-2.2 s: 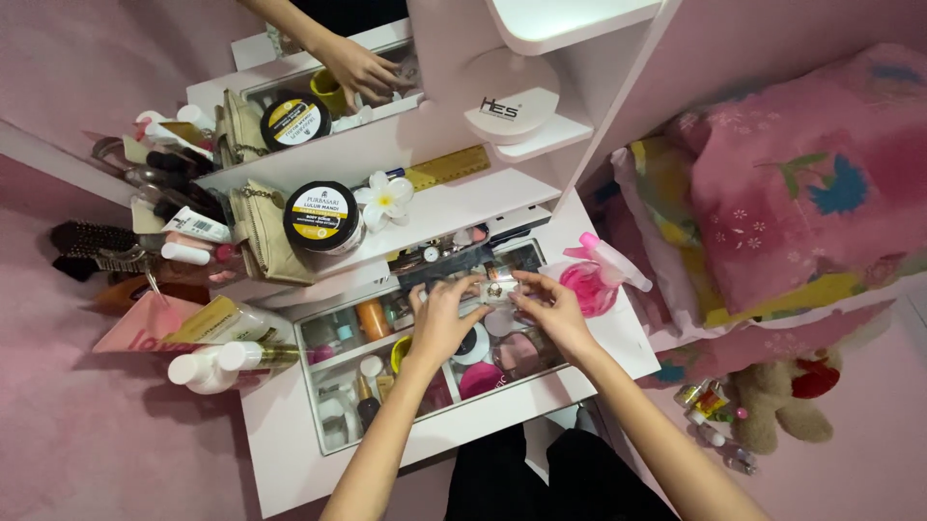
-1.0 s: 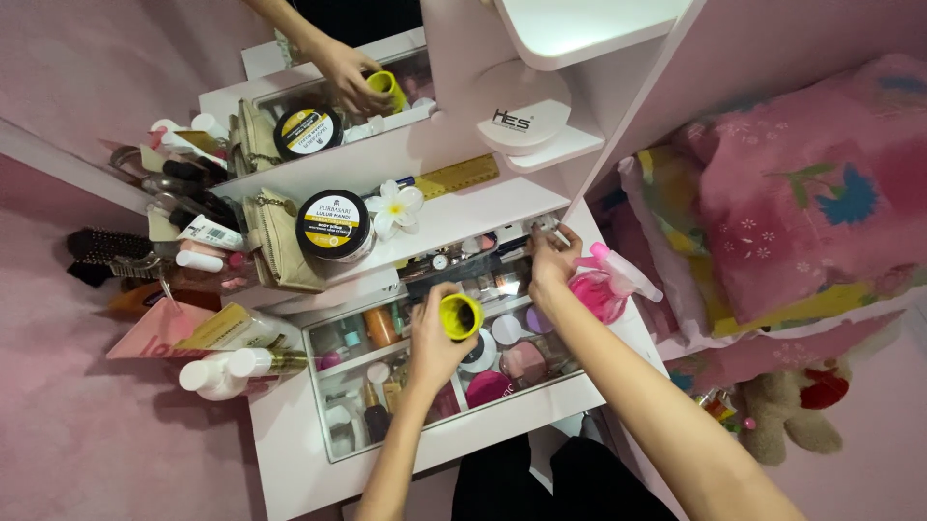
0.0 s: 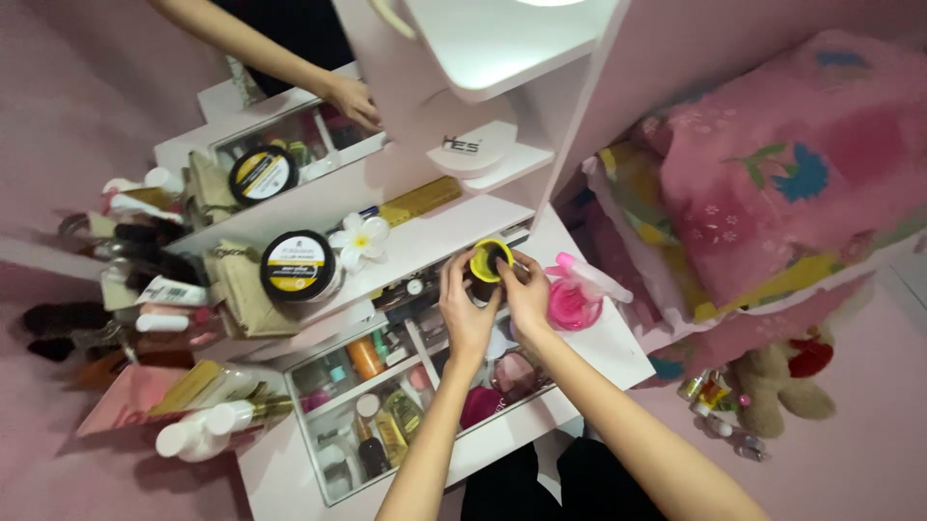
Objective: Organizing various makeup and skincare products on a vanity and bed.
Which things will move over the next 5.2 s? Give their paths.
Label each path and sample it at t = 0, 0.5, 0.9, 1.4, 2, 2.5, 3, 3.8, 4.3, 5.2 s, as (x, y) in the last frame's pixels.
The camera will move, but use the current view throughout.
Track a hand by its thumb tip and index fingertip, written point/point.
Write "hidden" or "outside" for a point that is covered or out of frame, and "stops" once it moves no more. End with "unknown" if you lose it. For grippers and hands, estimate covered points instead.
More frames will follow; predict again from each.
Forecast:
small yellow cup: (490, 262) (493, 237) (528, 230) (595, 215) hidden hidden hidden hidden hidden hidden
pink bottle with purple cap: (747, 444) (747, 444) (747, 444) (747, 444) (747, 444) (747, 444) (733, 393) (729, 378) (736, 372) (598, 241)
white roll-on with blue label: (718, 426) (718, 426) (718, 426) (718, 426) (718, 426) (718, 426) (705, 389) (701, 391) (702, 398) (571, 282)
small yellow serum bottles with white tops: hidden hidden hidden hidden (801, 426) (801, 426) (812, 406) (845, 411) (918, 442) (836, 287)
left hand: (501, 286)/(472, 251) (494, 269)/(483, 254) (498, 255)/(485, 233) (605, 324)/(607, 291) (907, 429)/outside outside (846, 417)/(865, 389) (869, 405)/(867, 376) outside (883, 363)/(817, 282)
right hand: (501, 262)/(509, 255) (515, 235)/(506, 236) (505, 253)/(501, 240) (618, 354)/(591, 335) (925, 440)/(910, 403) outside (856, 415)/(864, 396) (904, 419)/(907, 404) outside outside

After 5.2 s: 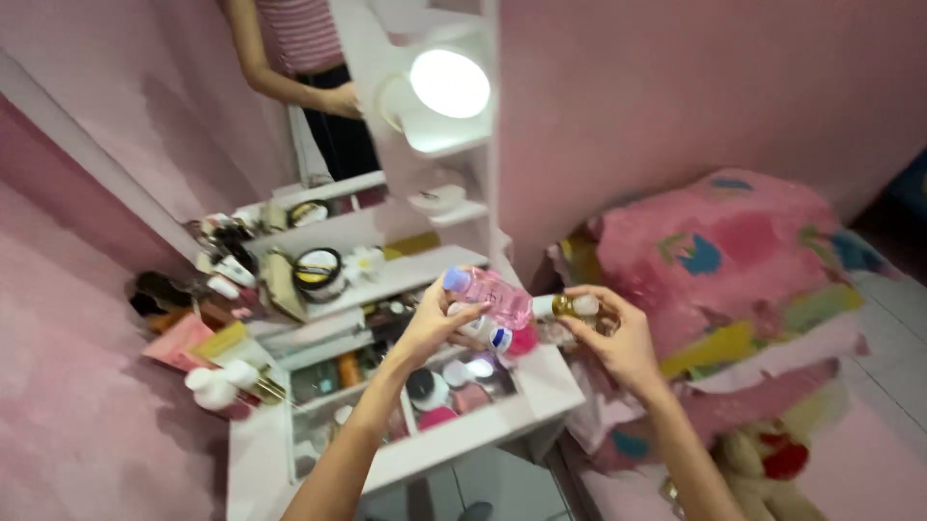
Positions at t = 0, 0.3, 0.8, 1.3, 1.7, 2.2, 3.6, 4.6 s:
pink bottle with purple cap: (490, 294) (425, 265) (411, 266) (408, 259) (405, 259) (406, 258) (432, 262) (445, 247)
white roll-on with blue label: (485, 330) (435, 303) (428, 307) (431, 300) (432, 302) (435, 304) (455, 289) hidden
small yellow serum bottles with white tops: (565, 305) (487, 243) (450, 255) (449, 244) hidden hidden hidden hidden
left hand: (480, 307)/(476, 276) (395, 270)/(395, 240) (384, 264)/(379, 241) (380, 254)/(376, 232) (380, 254)/(376, 233) (384, 256)/(379, 233) (404, 270)/(394, 247) (422, 242)/(419, 230)
right hand: (568, 321)/(570, 294) (469, 248)/(474, 223) (414, 257)/(422, 237) (415, 233)/(424, 221) (437, 226)/(444, 223) (421, 244)/(435, 223) (412, 270)/(443, 253) (432, 259)/(465, 243)

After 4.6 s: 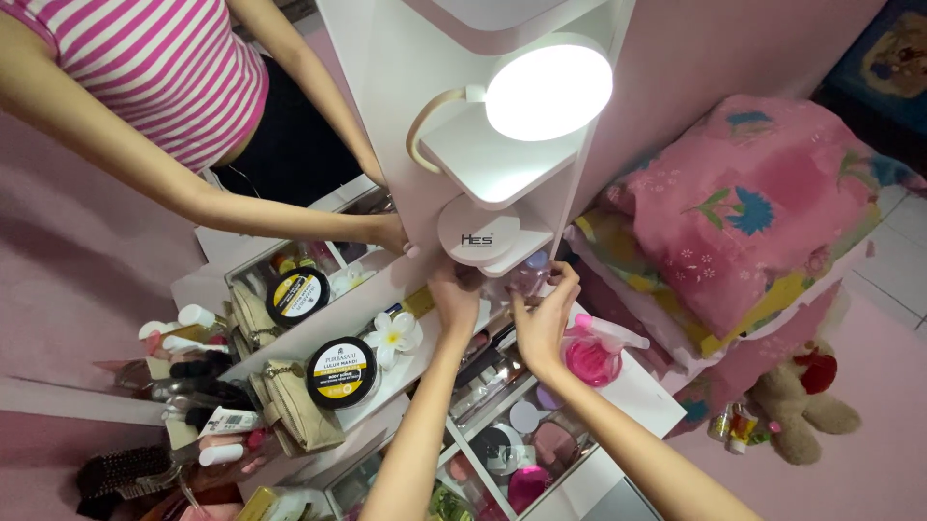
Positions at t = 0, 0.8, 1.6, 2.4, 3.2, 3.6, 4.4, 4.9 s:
pink bottle with purple cap: (533, 275) (529, 305) stops
orange and yellow tube: (740, 430) (740, 430) (740, 430) (740, 430) (740, 430) (753, 445) (738, 485) (765, 476)
slim perfume bottle with gold cap: hidden hidden hidden (787, 419) (787, 419) (787, 413) (786, 455) (855, 470)
clear bottle with pink cap: (773, 427) (773, 427) (773, 427) (773, 427) (773, 427) (808, 448) (805, 481) (883, 495)
small bottle with green cap: (756, 434) (756, 434) (756, 434) (756, 434) (756, 434) (787, 464) hidden hidden
clear bottle with white and yellow label: (720, 424) (720, 424) (720, 424) (720, 424) (720, 424) (717, 448) (712, 501) (741, 499)
left hand: (479, 268)/(473, 253) (511, 291)/(499, 271) (777, 421)/(778, 440) outside (843, 449)/(834, 408) (840, 443)/(818, 412) (827, 472)/(818, 464) (889, 479)/(893, 466)
right hand: (512, 291)/(555, 263) (515, 315)/(521, 286) (924, 404)/outside outside (878, 457)/(906, 429) (865, 447)/(873, 429) (842, 467)/(841, 471) outside

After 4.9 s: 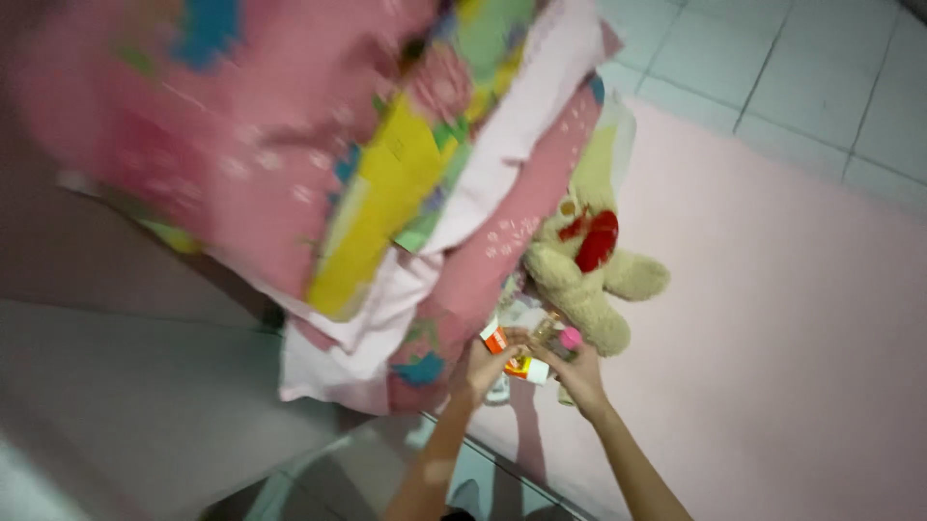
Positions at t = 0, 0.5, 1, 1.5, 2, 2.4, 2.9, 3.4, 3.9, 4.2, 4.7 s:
orange and yellow tube: (513, 356) (498, 382) (374, 452) outside outside outside (22, 501) (25, 466) (36, 459) (33, 463) (44, 461)
slim perfume bottle with gold cap: (545, 330) (524, 345) (364, 431) outside outside outside outside outside outside outside outside
clear bottle with pink cap: (568, 342) (561, 373) (390, 507) outside outside outside outside outside hidden hidden hidden
small bottle with green cap: hidden (583, 437) outside outside outside outside outside outside outside outside outside
clear bottle with white and yellow label: (497, 388) (485, 482) outside outside outside outside outside outside outside outside outside
left hand: (519, 349)/(525, 334) (493, 409)/(489, 385) outside outside outside outside outside outside outside outside outside
right hand: (537, 344)/(537, 338) (518, 426)/(520, 393) outside outside outside outside outside outside outside outside outside

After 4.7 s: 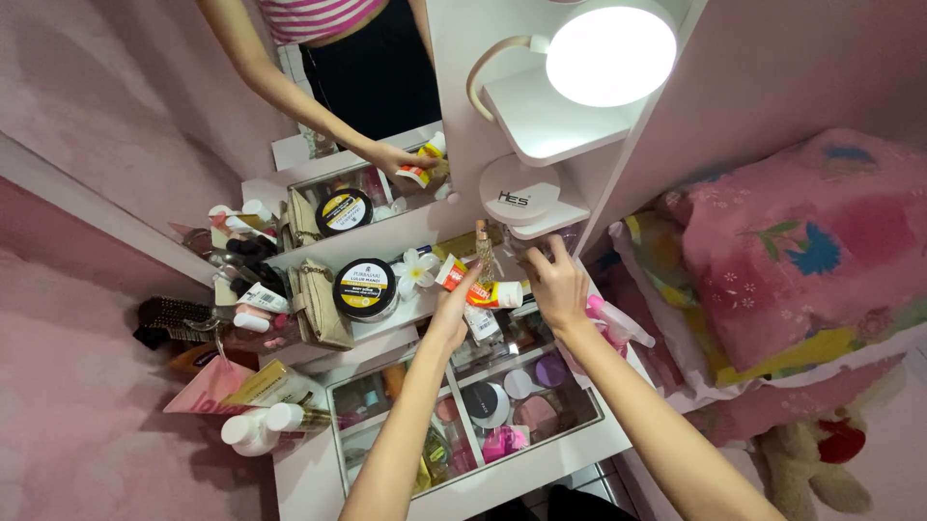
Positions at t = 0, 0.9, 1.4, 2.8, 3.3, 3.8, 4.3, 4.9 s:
orange and yellow tube: (477, 287) (476, 311) (458, 302) (522, 291) (500, 263) (482, 257) (476, 234) hidden
slim perfume bottle with gold cap: (485, 249) (505, 274) (531, 266) hidden hidden hidden hidden hidden
clear bottle with white and yellow label: (481, 323) (470, 344) (466, 335) (474, 241) hidden hidden hidden hidden
left hand: (476, 268)/(477, 264) (484, 294)/(488, 284) (464, 294)/(461, 280) (491, 246)/(481, 218) (481, 244)/(480, 227) (481, 276)/(471, 253) (474, 249)/(456, 228) (474, 244)/(462, 230)
right hand: (525, 265)/(524, 257) (499, 289)/(506, 278) (523, 276)/(536, 270) (506, 324)/(515, 299) (505, 296)/(507, 272) (494, 291)/(500, 273) (505, 289)/(502, 275) (517, 285)/(516, 273)

